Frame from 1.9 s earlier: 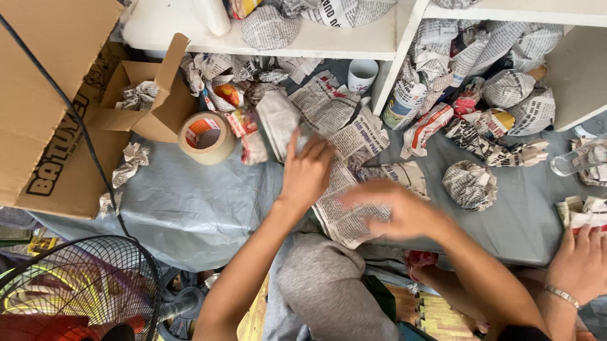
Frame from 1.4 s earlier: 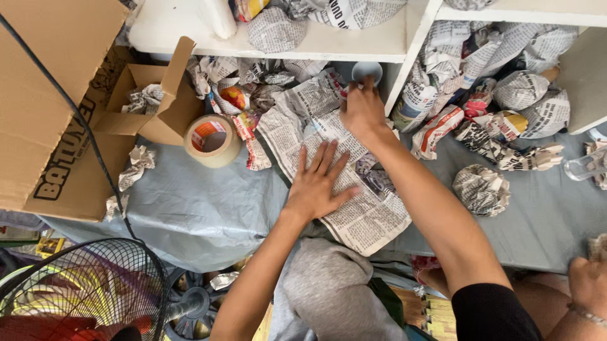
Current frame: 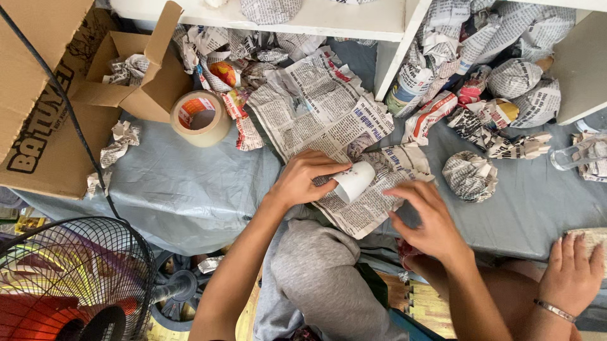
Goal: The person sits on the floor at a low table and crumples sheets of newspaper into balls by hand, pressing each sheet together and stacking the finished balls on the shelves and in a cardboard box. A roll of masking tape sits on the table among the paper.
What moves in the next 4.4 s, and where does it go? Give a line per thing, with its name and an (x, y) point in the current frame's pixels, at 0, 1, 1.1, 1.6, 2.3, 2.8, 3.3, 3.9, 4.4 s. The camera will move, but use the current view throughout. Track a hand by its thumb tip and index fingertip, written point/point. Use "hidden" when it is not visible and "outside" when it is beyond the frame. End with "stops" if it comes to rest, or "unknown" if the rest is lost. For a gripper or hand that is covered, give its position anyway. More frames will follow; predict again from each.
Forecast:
large newspaper sheet: (332, 137) (322, 124) (321, 122) (320, 124) (328, 117) (322, 114) (326, 119) (326, 123) (318, 124)
left hand: (334, 182)/(349, 167) (331, 181)/(342, 170) (330, 180)/(340, 170) (310, 179)/(318, 156) (336, 191)/(341, 158) (331, 152)/(331, 142) (331, 140)/(328, 143) (346, 175)/(326, 152) (339, 169)/(331, 150)
right hand: (393, 216)/(389, 194) (341, 203)/(338, 169) (337, 194)/(336, 166) (335, 181)/(338, 157) (338, 188)/(346, 138) (337, 177)/(346, 144) (334, 177)/(345, 145) (333, 186)/(340, 154) (358, 179)/(378, 132)

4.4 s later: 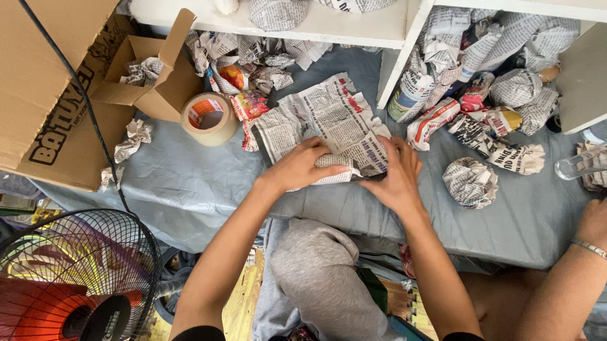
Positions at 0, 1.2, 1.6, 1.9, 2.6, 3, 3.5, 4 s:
large newspaper sheet: (322, 128) (316, 131) (315, 131) (315, 129) (309, 123) (313, 124) (305, 126) (303, 120)
left hand: (342, 173)/(335, 154) (347, 180)/(335, 156) (346, 186)/(337, 165) (342, 201)/(331, 163) (339, 172)/(330, 144) (336, 158)/(325, 148) (348, 183)/(335, 133) (347, 159)/(338, 128)
right hand: (362, 184)/(382, 138) (363, 135)/(371, 121) (358, 130)/(361, 116) (358, 137)/(358, 125) (344, 153)/(342, 143) (345, 160)/(341, 151) (349, 141)/(355, 130) (352, 123)/(356, 111)

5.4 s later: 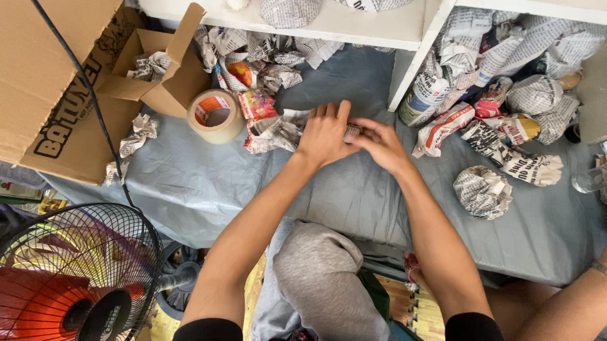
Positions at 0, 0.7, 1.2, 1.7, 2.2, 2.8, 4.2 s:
large newspaper sheet: (299, 130) (301, 138) (323, 123) (337, 149) (346, 169) (347, 162) (367, 145)
left hand: (359, 143)/(343, 109) (371, 173)/(347, 140) (361, 185)/(367, 154) (326, 150)/(328, 136) (322, 173)/(332, 164) (351, 162)/(335, 143) (371, 137)/(368, 117)
right hand: (353, 139)/(350, 123) (363, 161)/(354, 125) (358, 167)/(344, 136) (346, 192)/(329, 166) (360, 190)/(332, 160) (365, 151)/(340, 146) (387, 116)/(362, 126)

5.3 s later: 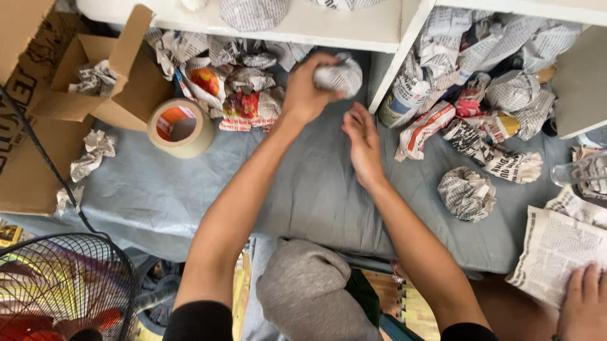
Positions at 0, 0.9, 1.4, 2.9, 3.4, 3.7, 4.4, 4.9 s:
large newspaper sheet: (340, 78) (359, 70) (357, 60) stops
red and orange printed newspaper scrap: (251, 110) (251, 110) (255, 108) (320, 124) (252, 94) (243, 89) (244, 86) (240, 82)
crumpled newspaper ball: (467, 194) (467, 194) (467, 194) (467, 194) (467, 194) (467, 194) (457, 180) (467, 142)
left hand: (341, 94)/(333, 62) (368, 65)/(361, 50) (331, 110)/(331, 78) (326, 136)/(335, 113) (275, 102)/(255, 71) (243, 114)/(233, 85) (259, 92)/(240, 84) (248, 99)/(244, 85)
right hand: (350, 119)/(354, 104) (321, 141)/(336, 115) (329, 139)/(336, 118) (337, 128)/(339, 116) (299, 197)/(293, 170) (334, 193)/(347, 161) (437, 191)/(454, 170) (484, 146)/(476, 144)

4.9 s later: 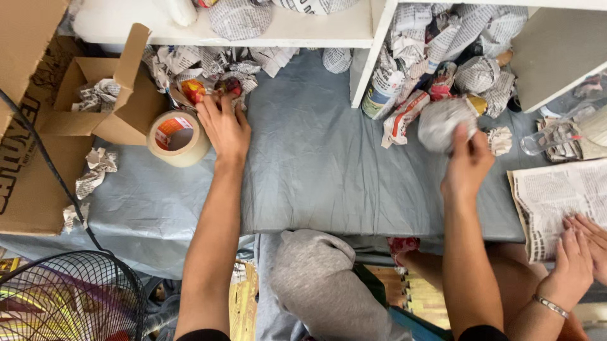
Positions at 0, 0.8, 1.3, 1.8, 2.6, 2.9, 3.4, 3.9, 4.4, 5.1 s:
crumpled newspaper ball: (446, 125) hidden hidden hidden hidden (473, 73) stops
newspaper piece with bold black headline: (274, 60) (274, 60) (274, 60) (298, 55) (288, 75) (299, 105) (338, 133) (315, 144) (309, 135) (315, 125)
left hand: (237, 108)/(232, 95) (254, 115)/(239, 81) (253, 122)/(244, 94) (250, 120)/(238, 88) (249, 112)/(227, 85) (259, 110)/(236, 78) (312, 140)/(308, 124) (294, 134)/(292, 130) (297, 124)/(300, 125) (264, 113)/(267, 105)
right hand: (461, 128)/(454, 128) (279, 124)/(278, 105) (221, 71)/(224, 39) (247, 34)/(263, 32) (291, 53)/(291, 40) (320, 90)/(315, 72) (362, 124)/(358, 113) (379, 123)/(353, 122) (338, 140)/(341, 114) (380, 126)/(379, 110)

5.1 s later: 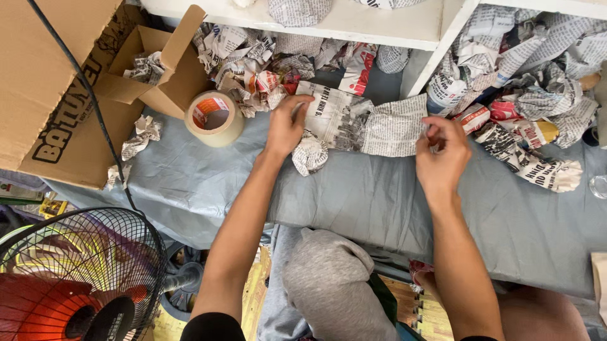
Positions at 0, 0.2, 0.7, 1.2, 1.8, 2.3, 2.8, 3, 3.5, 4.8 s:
newspaper piece with bold black headline: (356, 125) (346, 129) (352, 124) (344, 131) (370, 141) (363, 148) (327, 152) (282, 116) (239, 74) (232, 92)
red and white newspaper strip: (358, 69) (358, 69) (358, 69) (358, 69) (358, 69) (358, 69) (358, 69) (358, 69) (364, 65) (380, 72)
left hand: (305, 104)/(309, 96) (321, 109)/(326, 101) (332, 113)/(337, 103) (337, 116)/(340, 105) (344, 150)/(329, 105) (336, 176)/(340, 132) (299, 154)/(296, 127) (248, 124)/(239, 103) (285, 114)/(278, 87) (281, 102)/(281, 51)
right hand: (425, 136)/(427, 119) (393, 149)/(392, 137) (324, 190)/(331, 153) (350, 174)/(352, 160) (332, 189)/(345, 155) (338, 184)/(353, 165) (346, 169)/(353, 160) (349, 119)/(356, 96) (359, 90)/(353, 73) (312, 84)/(301, 57)

